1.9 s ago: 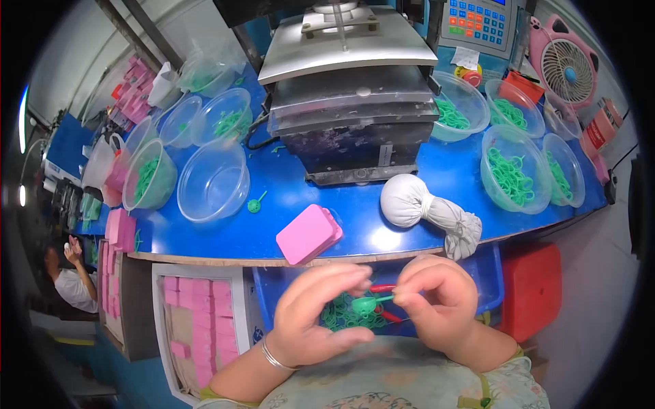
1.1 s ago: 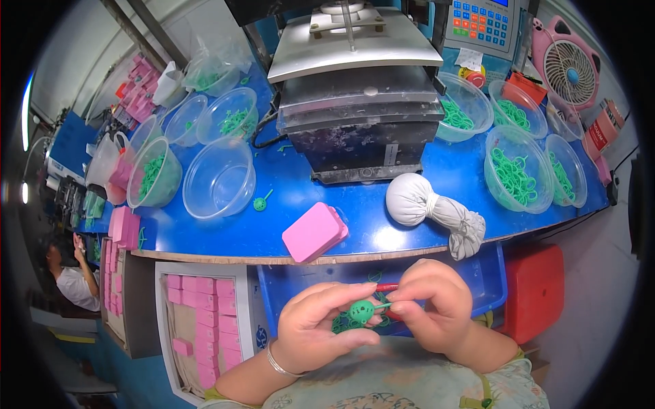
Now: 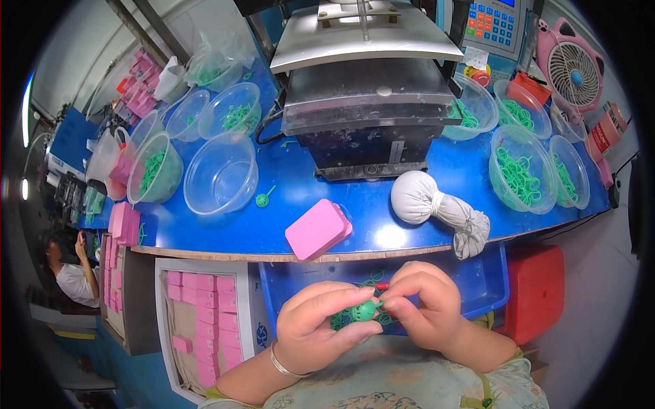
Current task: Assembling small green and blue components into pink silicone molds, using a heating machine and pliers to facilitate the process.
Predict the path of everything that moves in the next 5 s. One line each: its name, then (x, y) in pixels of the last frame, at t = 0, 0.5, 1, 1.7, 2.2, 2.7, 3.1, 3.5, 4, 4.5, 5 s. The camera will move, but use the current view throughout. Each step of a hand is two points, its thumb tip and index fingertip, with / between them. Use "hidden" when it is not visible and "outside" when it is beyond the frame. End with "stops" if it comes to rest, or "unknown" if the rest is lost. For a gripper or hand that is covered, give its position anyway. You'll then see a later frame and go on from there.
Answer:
green ball-shaped piece with stem: (363, 311) (361, 311) (356, 312) (361, 306) (366, 308) (382, 231) (381, 226) stops
pink silicone mold with blue core: (318, 230) (318, 230) (318, 230) (318, 230) (318, 230) (323, 229) (348, 300) (343, 346) (316, 386) (361, 371) (361, 389)
left hand: (373, 328)/(365, 289) (377, 331)/(361, 288) (378, 347)/(358, 296) (380, 322)/(366, 277) (384, 335)/(363, 292) (336, 252)/(306, 206) (360, 316)/(338, 268) (351, 365)/(341, 315) (263, 392)/(325, 369) (338, 340)/(379, 360) (356, 366)/(376, 361)
right hand: (381, 306)/(387, 297) (378, 310)/(386, 302) (379, 317)/(389, 312) (384, 313)/(395, 313) (393, 303)/(397, 316) (391, 252)/(409, 259) (364, 305)/(364, 278) (344, 366)/(349, 330) (353, 392)/(370, 368) (373, 402)/(371, 382) (383, 391)/(392, 379)

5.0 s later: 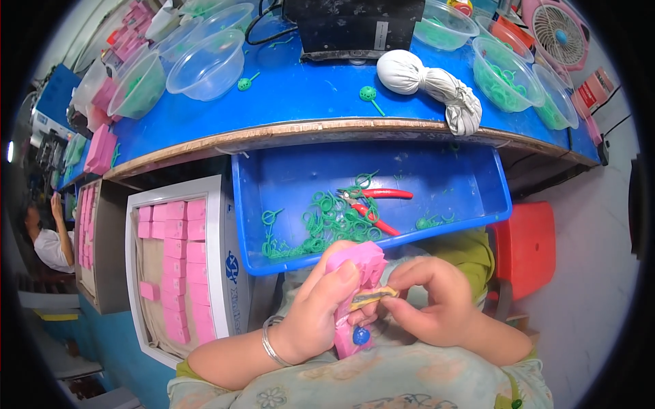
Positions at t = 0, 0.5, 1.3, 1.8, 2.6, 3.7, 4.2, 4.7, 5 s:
pink silicone mold with blue core: (354, 299) (354, 291) (353, 295) (347, 291) (324, 318) (326, 273) (331, 272) (331, 271) (339, 274)
left hand: (345, 262)/(370, 264) (307, 249)/(375, 272) (307, 245)/(370, 273) (317, 255)/(365, 268) (307, 374)/(336, 253) (246, 225)/(336, 225) (268, 212)/(340, 231) (273, 210)/(343, 231) (277, 206)/(346, 245)
right hand: (383, 308)/(394, 286) (391, 294)/(394, 285) (393, 299)/(393, 285) (389, 314)/(388, 281) (356, 341)/(361, 318) (351, 328)/(375, 312) (349, 328)/(374, 310) (349, 327)/(372, 308) (352, 329)/(387, 314)

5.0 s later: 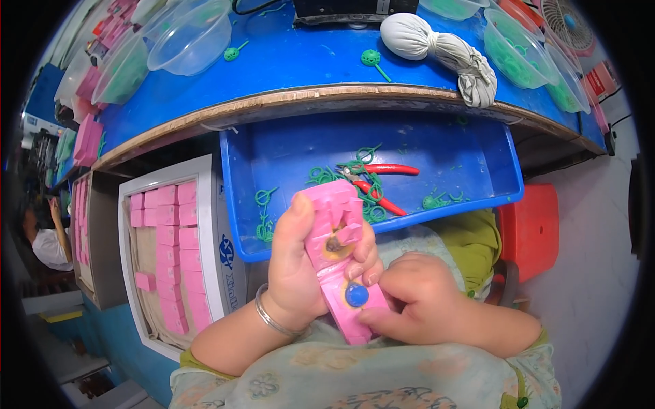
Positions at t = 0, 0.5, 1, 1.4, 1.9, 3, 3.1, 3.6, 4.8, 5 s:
pink silicone mold with blue core: (342, 264) (359, 288) (368, 288) (367, 285) (338, 253) (333, 272) (330, 242) (348, 253) (365, 261) (357, 250)
white cloth powder pouch: (434, 44) (434, 44) (434, 44) (434, 44) (434, 44) (374, 229) (420, 162) (454, 59) stops
left hand: (267, 185)/(350, 230) (311, 194)/(386, 244) (334, 195)/(397, 235) (334, 197)/(393, 239) (302, 176)/(362, 213) (308, 169)/(344, 193) (313, 175)/(347, 205) (305, 180)/(364, 212) (362, 261)/(371, 199) (353, 248)/(346, 201)
right hand: (356, 321)/(394, 305) (364, 264)/(362, 221) (363, 250)/(354, 234) (371, 243)/(352, 240) (449, 73)/(462, 36) (417, 228)/(412, 199) (433, 175)/(439, 147) (342, 250)/(348, 202) (395, 254)/(392, 200) (393, 297)/(386, 268)

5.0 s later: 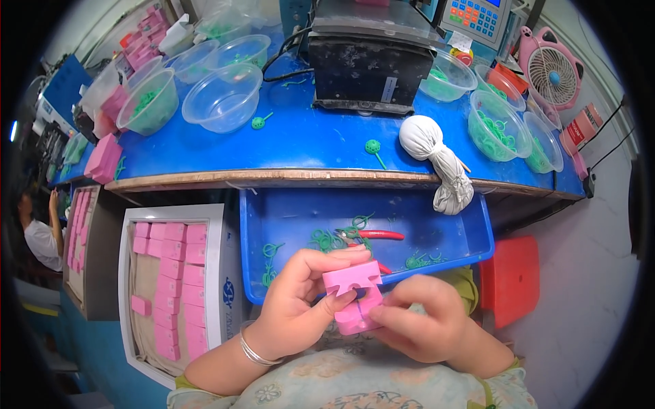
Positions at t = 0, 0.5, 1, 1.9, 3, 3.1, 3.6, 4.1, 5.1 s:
pink silicone mold with blue core: (354, 297) (359, 305) (358, 296) (361, 295) (358, 288) (330, 281) (211, 225) hidden hidden
pink silicone mold block: outside outside outside outside outside outside outside (317, 236) (128, 263)
clear plastic plate: hidden hidden hidden hidden hidden hidden hidden (338, 251) (271, 280)
left hand: (351, 295)/(348, 263) (357, 333)/(371, 270) (362, 325)/(365, 274) (359, 316)/(355, 274) (363, 308)/(363, 279) (351, 293)/(311, 254) (189, 224)/(224, 214) (312, 275)/(250, 210) (128, 252)/(130, 254)
right hand: (378, 331)/(375, 309) (377, 327)/(374, 309) (365, 318)/(380, 291) (370, 312)/(381, 272) (343, 317)/(344, 255) (333, 317)/(341, 235) (421, 59)/(386, 79) (374, 313)/(344, 278) (312, 314)/(298, 294)

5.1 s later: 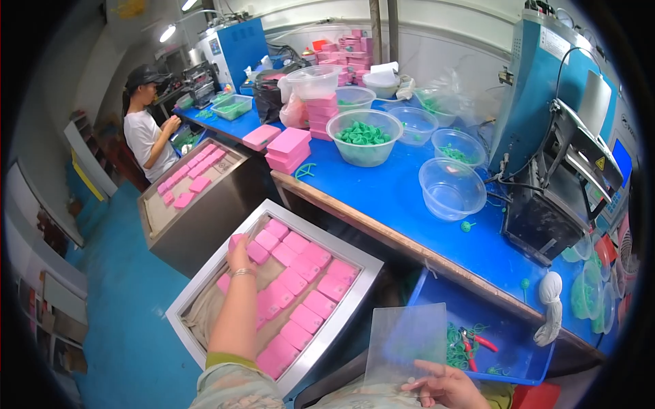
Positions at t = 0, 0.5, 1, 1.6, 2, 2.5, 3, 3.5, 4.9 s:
pink silicone mold with blue core: hidden (340, 257) (455, 358) (471, 388) (470, 382) (490, 290) (490, 268) (484, 262) (476, 268)
pink silicone mold block: (238, 243) (268, 260) (268, 260) (268, 260) (268, 260) (268, 260) (268, 260) hidden hidden
clear plastic plate: (406, 345) (425, 333) (444, 355) (455, 376) (452, 377) (476, 325) (481, 305) (475, 302) (476, 300)
left hand: (245, 235)/(243, 236) (351, 273)/(339, 245) (433, 380)/(469, 355) (456, 400)/(473, 399) (458, 399)/(473, 399) (469, 321)/(495, 281) (479, 290)/(494, 255) (474, 288)/(484, 250) (468, 295)/(474, 254)
right hand: (431, 381)/(416, 363) (421, 390)/(414, 348) outside/(416, 380) outside/(422, 396) outside/(430, 385) (475, 370)/(463, 332) (522, 301)/(527, 288) (476, 351)/(481, 341) (591, 238)/(592, 228)

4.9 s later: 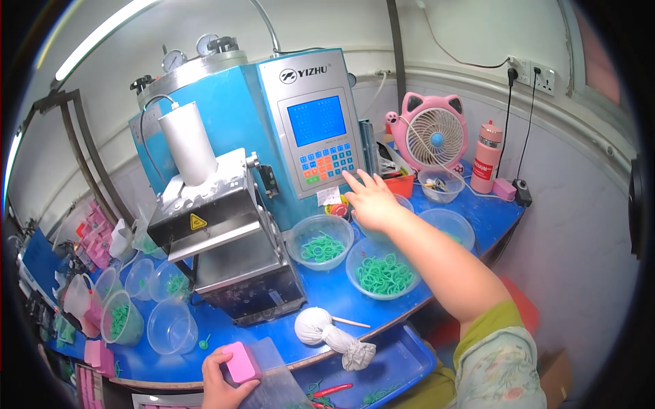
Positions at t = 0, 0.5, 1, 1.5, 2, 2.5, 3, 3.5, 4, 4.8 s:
pink silicone mold with blue core: (241, 363) (244, 354) (245, 348) (245, 348) (245, 348) (245, 348) (245, 348) (245, 348) (246, 349) (273, 393)
clear plastic plate: (268, 380) (270, 374) (273, 372) (274, 372) (275, 373) (274, 373) (274, 372) (274, 372) (274, 372) (286, 402)
left hand: (256, 384)/(227, 356) (258, 374)/(229, 350) (260, 367)/(232, 343) unknown
right hand: (356, 208)/(352, 197) (343, 206)/(345, 196) (347, 207)/(344, 199) (345, 208)/(343, 200) (343, 212)/(344, 200) (344, 211)/(344, 202) (348, 209)/(345, 204) unknown

